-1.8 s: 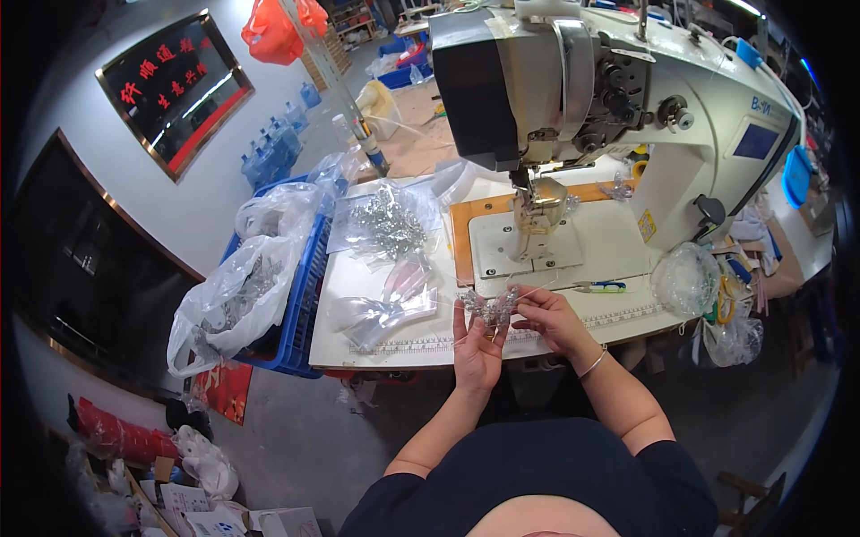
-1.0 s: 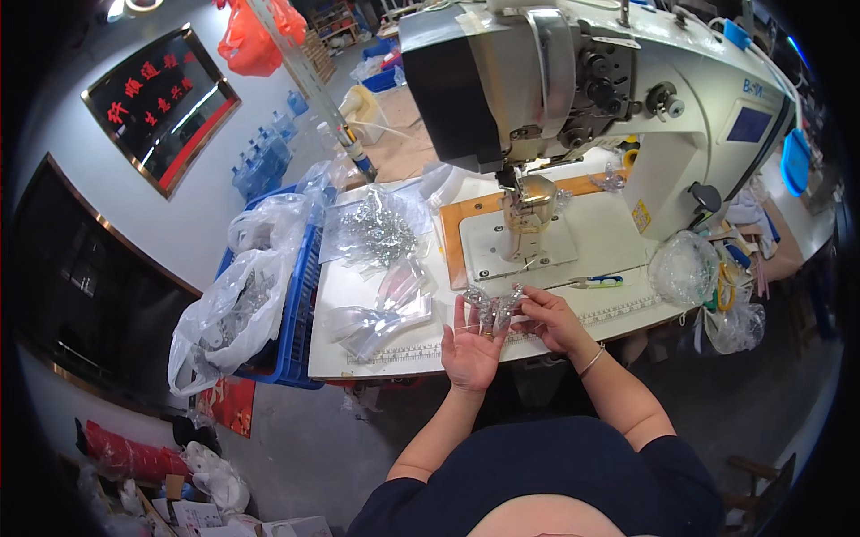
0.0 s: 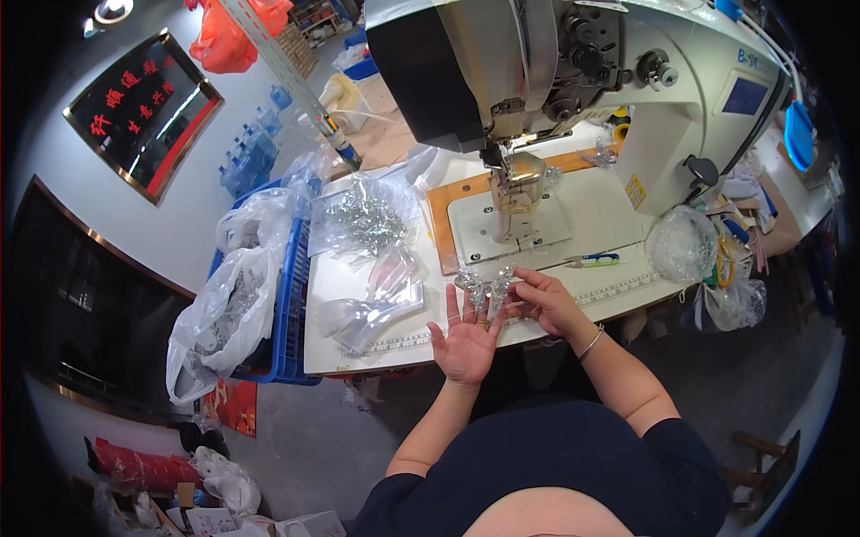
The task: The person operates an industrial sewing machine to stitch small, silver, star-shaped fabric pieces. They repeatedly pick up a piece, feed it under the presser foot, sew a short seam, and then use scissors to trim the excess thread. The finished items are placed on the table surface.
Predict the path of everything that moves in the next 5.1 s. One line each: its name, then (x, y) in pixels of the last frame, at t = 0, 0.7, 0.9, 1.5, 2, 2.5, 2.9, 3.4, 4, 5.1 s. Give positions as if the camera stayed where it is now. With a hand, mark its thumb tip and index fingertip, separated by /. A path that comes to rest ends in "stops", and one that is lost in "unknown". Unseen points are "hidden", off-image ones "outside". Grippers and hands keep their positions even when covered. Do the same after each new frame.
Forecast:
silver rhinestone bow: (486, 287) (347, 201) (364, 216) hidden hidden hidden hidden hidden hidden hidden
silver rhinestone bow: (551, 177) (551, 177) (551, 177) (551, 177) (538, 172) (592, 247) (562, 364) (578, 355) (535, 355) (512, 387)
clear plastic strip: hidden hidden hidden hidden (319, 326) (495, 300) (478, 304) (477, 306) (493, 317) (509, 321)
left hand: (427, 322)/(452, 285) (340, 221)/(339, 213) (353, 225)/(361, 223) (377, 293)/(363, 288) (291, 334)/(293, 330) (551, 305)/(540, 270) (552, 374)/(548, 362) (514, 350)/(516, 327) (532, 367)/(527, 350) (507, 381)/(507, 369)
right hand: (521, 287)/(508, 270) (520, 291)/(506, 278) (521, 293)/(507, 281) (548, 243)/(541, 239) (533, 174)/(544, 168) (596, 218)/(582, 212) (571, 366)/(569, 352) (589, 363)/(583, 355) (550, 350)/(544, 335) (546, 323)/(543, 306)

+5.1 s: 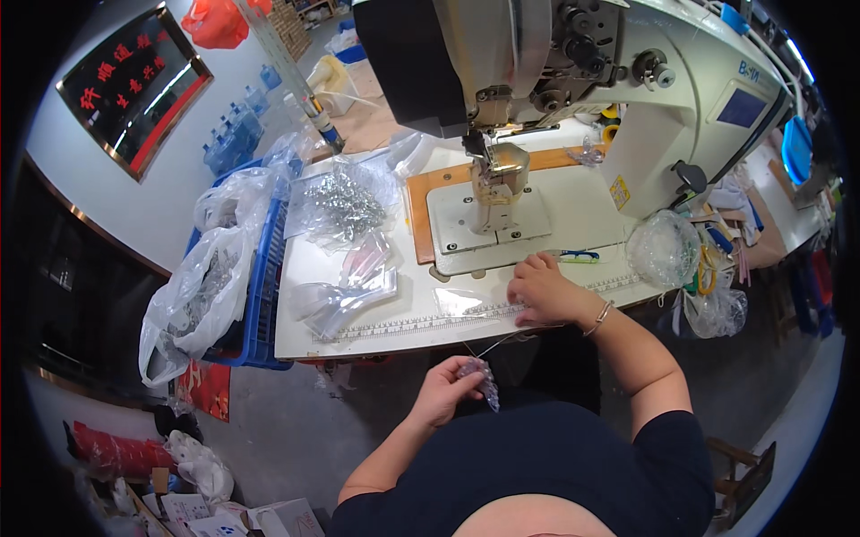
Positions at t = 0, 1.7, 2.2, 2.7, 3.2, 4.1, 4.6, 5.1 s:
silver rhinestone bow: (484, 381) (495, 313) stops
clear plastic strip: (484, 314) (505, 330) (509, 327) (512, 320) (513, 314) (515, 317) (515, 323) (511, 332)
left hand: (479, 374)/(480, 362) (483, 302)/(484, 299) (483, 306)/(492, 304) (484, 305)/(492, 304) (482, 306)/(491, 306) (483, 310)/(491, 309) (473, 311)/(495, 314) (490, 350)/(491, 312)

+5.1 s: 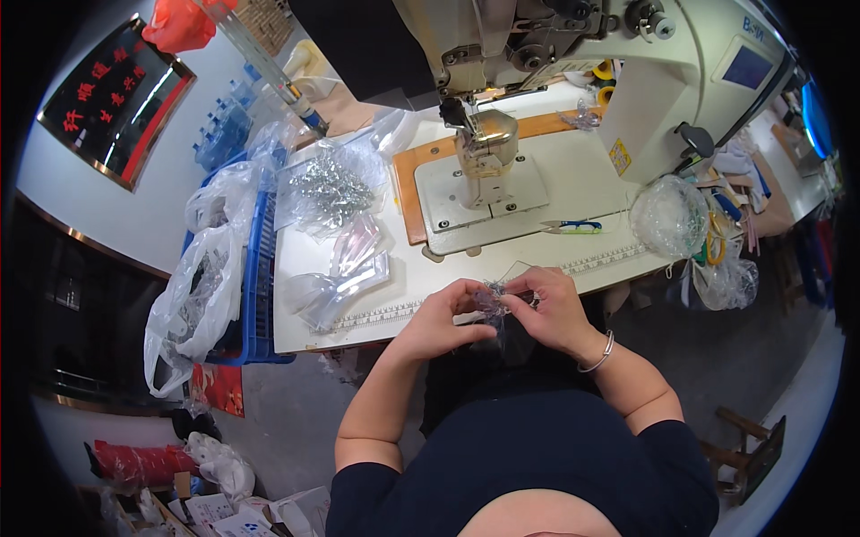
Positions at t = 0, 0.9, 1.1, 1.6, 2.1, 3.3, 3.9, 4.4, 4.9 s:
silver rhinestone bow: (493, 299) (494, 296) (490, 295) (489, 290) (487, 288) (486, 236) (484, 165) (483, 150) (472, 147)
clear plastic strip: (511, 313) (505, 309) (501, 308) (504, 302) (498, 311) (496, 258) (486, 188) (483, 174) (476, 165)
left hand: (489, 333)/(489, 292) (500, 311)/(498, 303) (496, 308)/(494, 304) (495, 297)/(488, 297) (489, 292)/(483, 296) (487, 252)/(473, 228) (478, 174)/(470, 158) (467, 143)/(464, 140) (455, 136)/(459, 110)
right hand: (510, 299)/(515, 292) (509, 298)/(509, 290) (506, 296)/(505, 292) (507, 302)/(516, 285) (500, 295)/(503, 281) (508, 241)/(510, 232) (506, 158)/(505, 158) (495, 134)/(499, 141) (492, 123)/(512, 136)

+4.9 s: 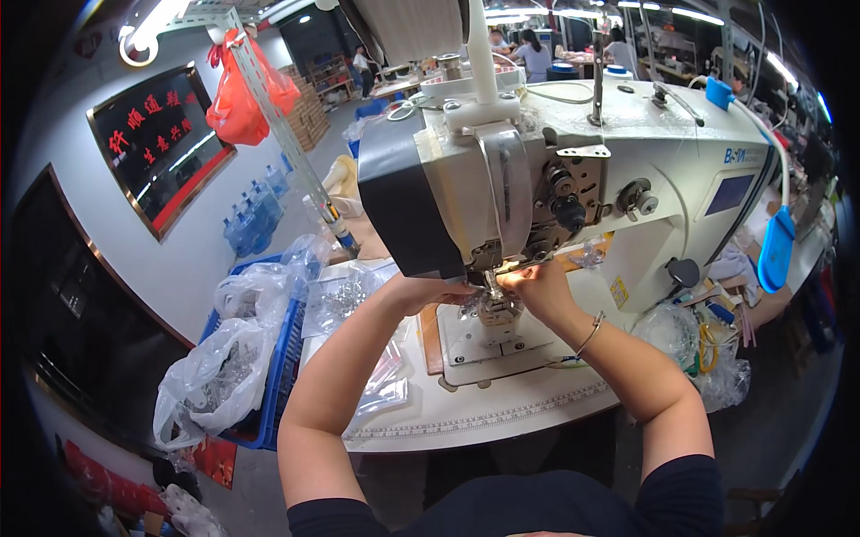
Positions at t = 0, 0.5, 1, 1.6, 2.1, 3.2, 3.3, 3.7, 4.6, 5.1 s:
silver rhinestone bow: (488, 298) (488, 298) (486, 298) (486, 297) (487, 299) (479, 384) (477, 394) (475, 405) (490, 419) (498, 434)
clear plastic strip: (490, 314) (489, 314) (489, 316) (487, 315) (488, 316) (477, 405) (471, 419) (477, 429) (501, 409) (512, 428)
blue-green thread snips: (566, 361) (566, 361) (566, 361) (566, 361) (566, 361) (571, 361) (568, 369) (523, 401) (593, 427) (535, 430)
left hand: (475, 290)/(479, 264) (474, 289)/(480, 268) (467, 293)/(469, 273) (471, 293)/(473, 273) (471, 293)/(473, 273) (465, 396)/(458, 370) (464, 407)/(454, 383) (467, 420)/(451, 400) (471, 433)/(479, 429) (480, 446)/(491, 451)
right hand: (506, 277)/(522, 288) (512, 279)/(529, 287) (514, 279)/(529, 283) (513, 283)/(528, 287) (509, 280)/(527, 286) (577, 372)/(574, 350) (589, 376)/(585, 358) (535, 405)/(540, 391) (586, 429)/(593, 395) (540, 436)/(544, 424)

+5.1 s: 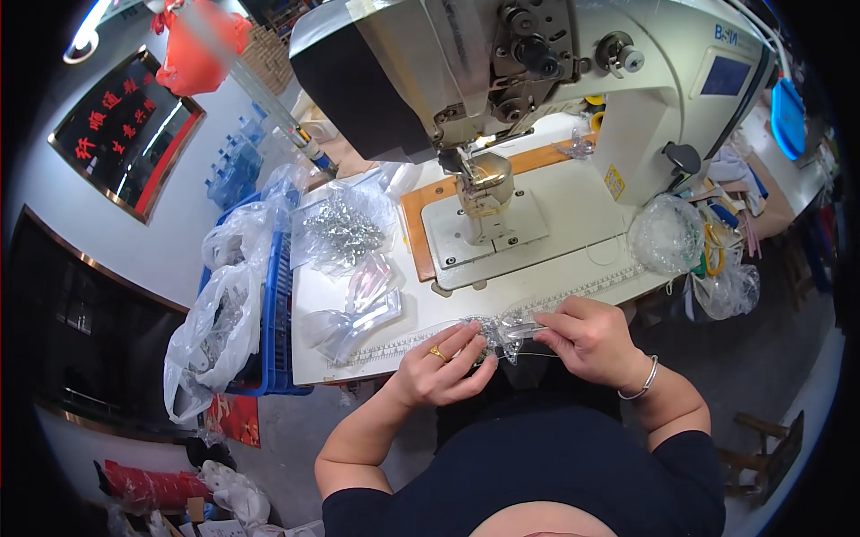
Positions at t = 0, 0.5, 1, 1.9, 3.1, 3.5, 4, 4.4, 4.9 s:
silver rhinestone bow: (497, 338) (497, 340) (480, 328) (523, 303) (508, 302) (510, 302) (505, 308) (506, 305) (512, 293)
clear plastic strip: (512, 330) (514, 329) (506, 321) (507, 294) (506, 298) (510, 294) (504, 301) (499, 299) (501, 285)
blue-green thread snips: (536, 329) (534, 326) (556, 281) (578, 301) (563, 306) stops
left hand: (480, 353)/(491, 358) (476, 353)/(487, 361) (470, 344)/(475, 332) (514, 380)/(504, 360) (504, 319)/(484, 287) (480, 320)/(482, 286) (495, 328)/(476, 295) (499, 324)/(479, 293) (501, 311)/(467, 284)
right hand: (543, 337)/(546, 323) (546, 334)/(549, 323) (564, 292)/(562, 277) (537, 307)/(531, 291) (522, 310)/(523, 294) (528, 305)/(529, 291) (520, 315)/(523, 299) (521, 314)/(525, 297) (524, 304)/(531, 290)

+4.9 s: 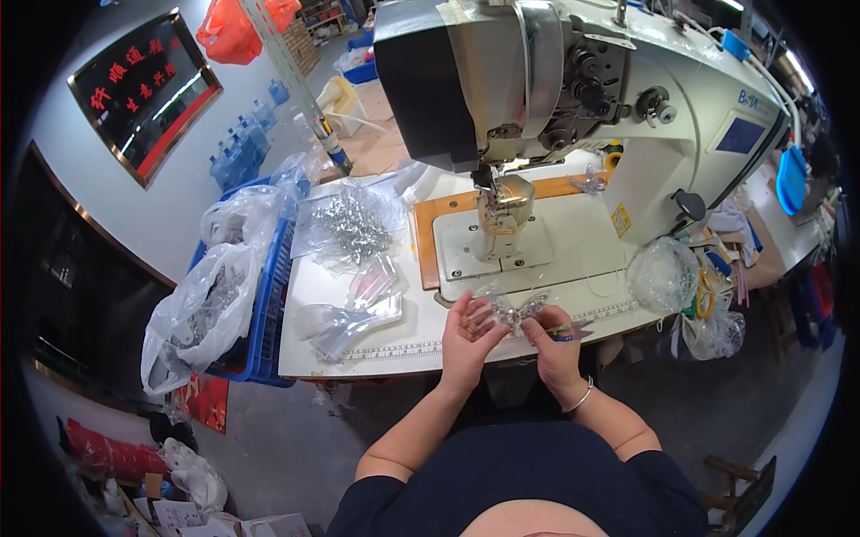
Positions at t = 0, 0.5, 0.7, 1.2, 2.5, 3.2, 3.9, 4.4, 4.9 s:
silver rhinestone bow: (515, 311) (490, 314) (483, 314) (483, 325) (511, 303) (499, 218) (492, 203) stops
clear plastic strip: (505, 302) (491, 325) (489, 314) (488, 316) (523, 281) (507, 208) (496, 206) (491, 208) (490, 211)
blue-green thread snips: (566, 332) (519, 370) (503, 387) (559, 317) (576, 304) (563, 219) (537, 207) stops
left hand: (502, 327)/(472, 298) (477, 336)/(494, 311) (482, 327)/(482, 307) (481, 331)/(483, 317) (514, 310)/(508, 287) (489, 214)/(488, 210) (476, 195)/(476, 189) (468, 197)/(469, 189) (469, 195)/(465, 188)
right hand: (526, 323)/(533, 311) (498, 352)/(504, 321) (489, 370)/(492, 339) (535, 315)/(521, 304) (536, 295)/(543, 292) (521, 214)/(525, 215) (510, 198)/(515, 199) stops

